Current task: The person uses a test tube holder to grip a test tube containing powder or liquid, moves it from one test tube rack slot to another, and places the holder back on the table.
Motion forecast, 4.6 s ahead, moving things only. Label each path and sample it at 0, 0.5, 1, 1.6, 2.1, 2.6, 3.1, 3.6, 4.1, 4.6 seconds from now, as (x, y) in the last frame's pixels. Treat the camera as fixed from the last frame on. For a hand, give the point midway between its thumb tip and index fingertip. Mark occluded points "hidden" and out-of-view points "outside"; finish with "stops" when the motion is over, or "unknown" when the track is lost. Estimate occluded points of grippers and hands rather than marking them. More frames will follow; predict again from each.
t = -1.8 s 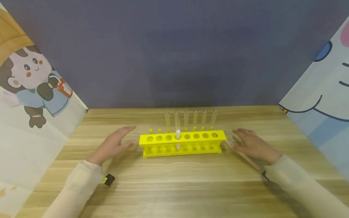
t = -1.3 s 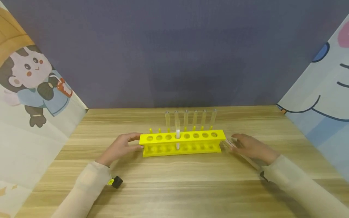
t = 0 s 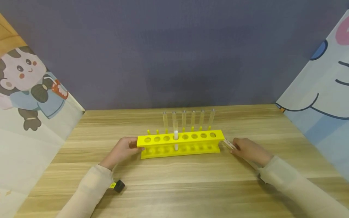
wooden test tube holder: (235, 148) (234, 147) (234, 146) (236, 142) (238, 135) (243, 130) (240, 132) (234, 133) (228, 133) (220, 129)
right hand: (235, 153) (235, 151) (236, 149) (239, 146) (240, 139) (247, 134) (244, 136) (238, 138) (232, 137) (224, 133)

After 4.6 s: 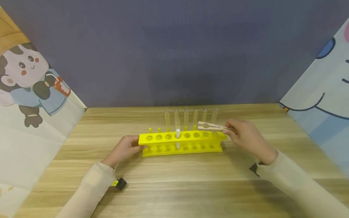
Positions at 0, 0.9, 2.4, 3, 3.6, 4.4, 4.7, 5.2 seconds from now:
wooden test tube holder: (222, 128) (209, 122) (195, 119) (194, 122) (193, 125) (193, 130) stops
right hand: (227, 132) (215, 127) (200, 125) (198, 127) (197, 130) (198, 134) stops

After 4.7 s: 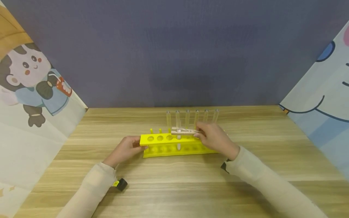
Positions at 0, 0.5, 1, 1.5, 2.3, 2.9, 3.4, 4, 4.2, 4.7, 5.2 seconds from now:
wooden test tube holder: (194, 132) (193, 133) (193, 133) (191, 139) (193, 136) (193, 131) (194, 126) (193, 121) (192, 121) (188, 122) (187, 123)
test tube with white powder: (179, 133) (179, 133) (179, 133) (176, 138) (177, 136) (177, 132) (177, 126) (175, 122) (174, 121) (171, 122) (170, 124)
right hand: (198, 137) (198, 138) (197, 138) (195, 144) (195, 140) (196, 136) (196, 130) (195, 125) (194, 126) (190, 127) (189, 127)

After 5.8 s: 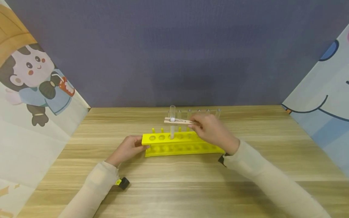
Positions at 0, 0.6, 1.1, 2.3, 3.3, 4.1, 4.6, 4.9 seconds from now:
wooden test tube holder: (188, 122) (185, 127) (184, 130) (185, 132) (184, 132) (184, 128) (185, 124) (185, 122)
test tube with white powder: (172, 124) (170, 128) (170, 131) (170, 133) stops
right hand: (190, 127) (188, 131) (187, 135) (187, 137) (188, 136) (188, 133) (189, 130) (189, 127)

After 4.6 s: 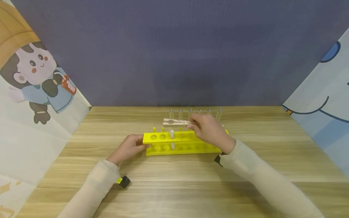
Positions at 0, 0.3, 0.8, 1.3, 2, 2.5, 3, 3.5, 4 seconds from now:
wooden test tube holder: (187, 122) (187, 120) (189, 120) (197, 121) (219, 130) (237, 134) (247, 135) (243, 145) (241, 153)
right hand: (191, 127) (191, 125) (193, 125) (201, 127) (222, 136) (240, 139) (250, 139) (247, 150) (243, 158)

